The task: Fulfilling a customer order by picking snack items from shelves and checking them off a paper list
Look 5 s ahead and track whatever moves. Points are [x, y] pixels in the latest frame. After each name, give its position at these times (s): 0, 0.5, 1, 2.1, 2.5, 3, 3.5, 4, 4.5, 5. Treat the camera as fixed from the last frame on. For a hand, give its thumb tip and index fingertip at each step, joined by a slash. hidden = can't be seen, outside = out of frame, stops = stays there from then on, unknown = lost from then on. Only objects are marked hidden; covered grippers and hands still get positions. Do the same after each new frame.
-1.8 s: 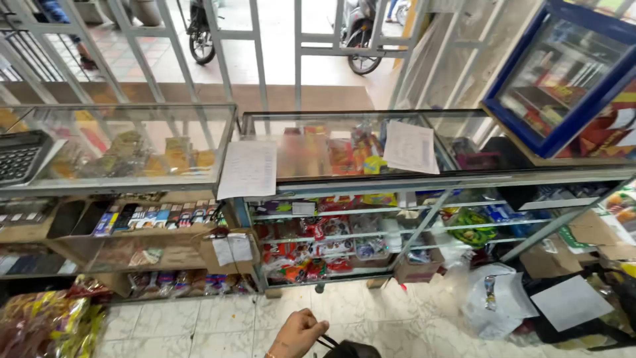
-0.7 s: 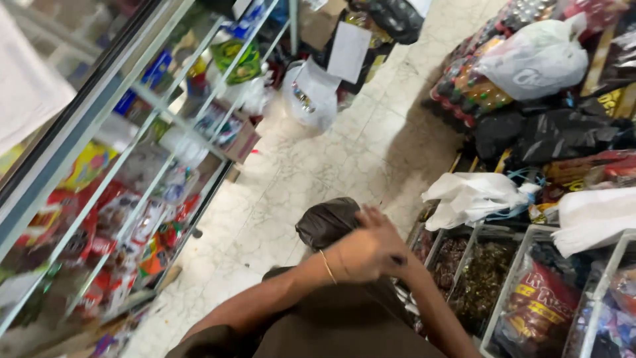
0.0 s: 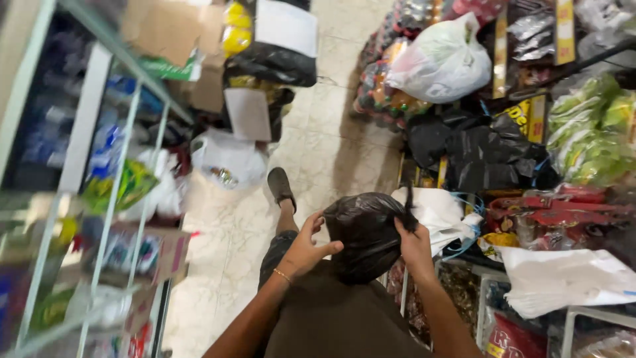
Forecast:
small knotted black plastic bag: [364, 237] [399, 149] [478, 61] [475, 30] stops
left hand: [344, 246]/[324, 213] [398, 116]/[395, 113] [368, 42]/[354, 50] [293, 61]/[289, 57] [252, 310]/[246, 250] outside outside outside outside outside
right hand: [397, 221]/[392, 219] [416, 167]/[391, 166] [489, 45]/[482, 56] outside [289, 56]/[280, 73] [181, 249]/[189, 254] outside outside outside outside

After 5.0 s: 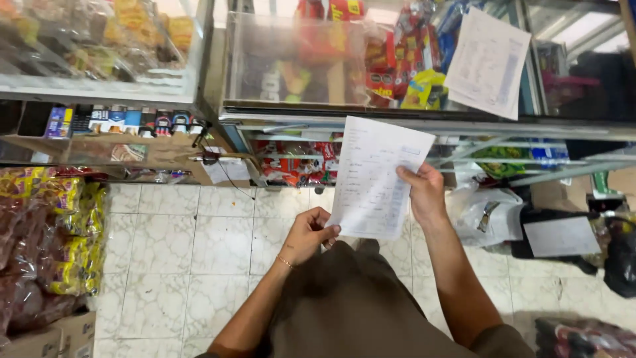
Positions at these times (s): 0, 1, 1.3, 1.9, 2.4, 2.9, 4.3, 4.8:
white handwritten order sheet: [378, 179] [533, 290] outside outside outside outside outside outside
left hand: [339, 229]/[333, 224] [448, 293]/[445, 287] outside [623, 357]/[621, 356] outside outside outside outside
right hand: [395, 166]/[402, 157] [549, 314]/[550, 311] outside outside outside outside outside outside

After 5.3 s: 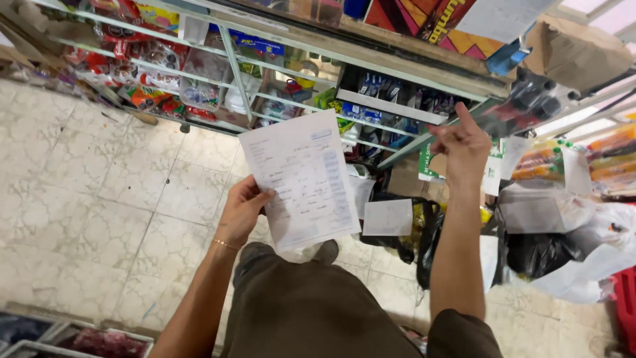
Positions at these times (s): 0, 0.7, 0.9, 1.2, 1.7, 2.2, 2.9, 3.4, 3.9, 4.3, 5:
white handwritten order sheet: [300, 180] [229, 217] [195, 230] [192, 246] [177, 260] [238, 230] [250, 246] [255, 243] [262, 245] [251, 243] [244, 249]
left hand: [276, 190]/[277, 182] [229, 220]/[244, 185] [209, 244]/[239, 208] [202, 263]/[234, 236] [171, 259]/[198, 218] [210, 223]/[213, 221] [205, 247]/[212, 242] [100, 247]/[204, 229] [181, 211]/[202, 220] [208, 254]/[214, 247] [203, 261]/[209, 255]
right hand: [442, 130]/[460, 107] [288, 238]/[268, 176] [266, 260]/[240, 195] [230, 266]/[215, 198] [223, 264]/[256, 185] [267, 250]/[275, 239] [282, 250]/[287, 247] [286, 257]/[287, 251] [289, 259]/[293, 256] [282, 255]/[286, 251] [272, 250]/[274, 250]

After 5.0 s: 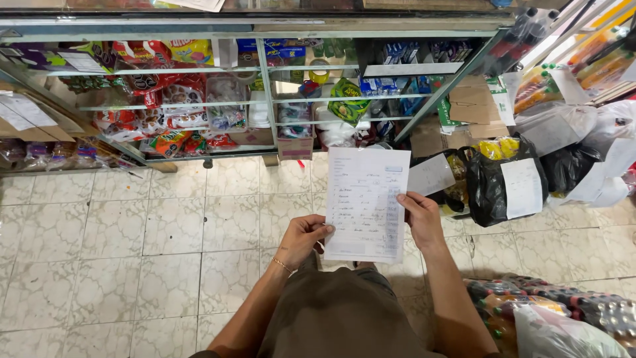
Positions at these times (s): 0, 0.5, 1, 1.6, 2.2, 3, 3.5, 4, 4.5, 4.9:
white handwritten order sheet: [367, 205] [366, 209] [369, 211] [375, 210] [369, 204] [418, 215] [511, 280] [568, 320] [566, 335] outside
left hand: [332, 230]/[332, 225] [331, 235]/[331, 229] [334, 236]/[335, 229] [339, 233]/[341, 227] [334, 231]/[335, 225] [374, 228]/[377, 223] [454, 263]/[455, 259] [512, 296]/[511, 292] [525, 290]/[526, 291] [509, 328]/[510, 334]
right hand: [396, 194]/[396, 195] [393, 199]/[393, 202] [399, 205]/[395, 202] [401, 211]/[400, 204] [392, 212]/[392, 196] [435, 236]/[441, 216] [522, 310]/[536, 293] outside/[583, 347] outside outside

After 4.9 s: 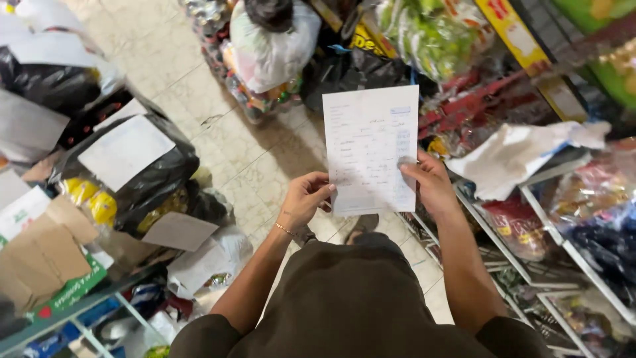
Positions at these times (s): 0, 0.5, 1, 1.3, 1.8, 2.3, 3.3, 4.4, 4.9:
white handwritten order sheet: [372, 150] [422, 195] [467, 238] [495, 254] [490, 248] [456, 215] [309, 127] [247, 20] [253, 24]
left hand: [335, 187]/[336, 179] [387, 222]/[386, 212] [444, 263]/[442, 249] [468, 272]/[466, 259] [470, 270]/[465, 259] [439, 242]/[433, 232] [277, 146]/[275, 145] [218, 28]/[217, 34] [215, 37]/[211, 39]
right hand: [398, 166]/[395, 151] [455, 221]/[451, 197] [494, 265]/[491, 249] [527, 289]/[523, 260] [512, 278]/[509, 253] [500, 260]/[486, 230] [329, 88]/[332, 91] outside [297, 30]/[310, 30]

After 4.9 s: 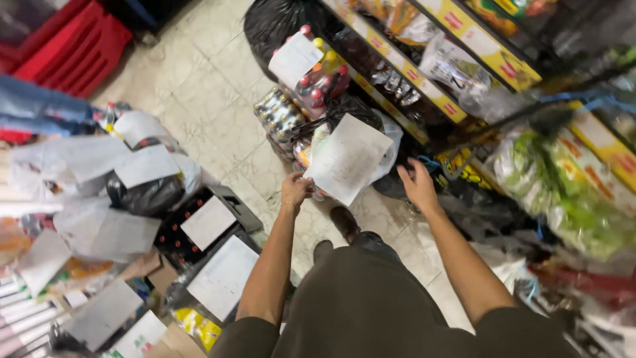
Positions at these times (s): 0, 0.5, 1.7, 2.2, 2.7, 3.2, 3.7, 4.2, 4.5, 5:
left hand: [312, 177]/[305, 173] [337, 274]/[339, 273] outside unknown
right hand: [398, 170]/[408, 162] outside outside outside outside outside outside outside outside outside

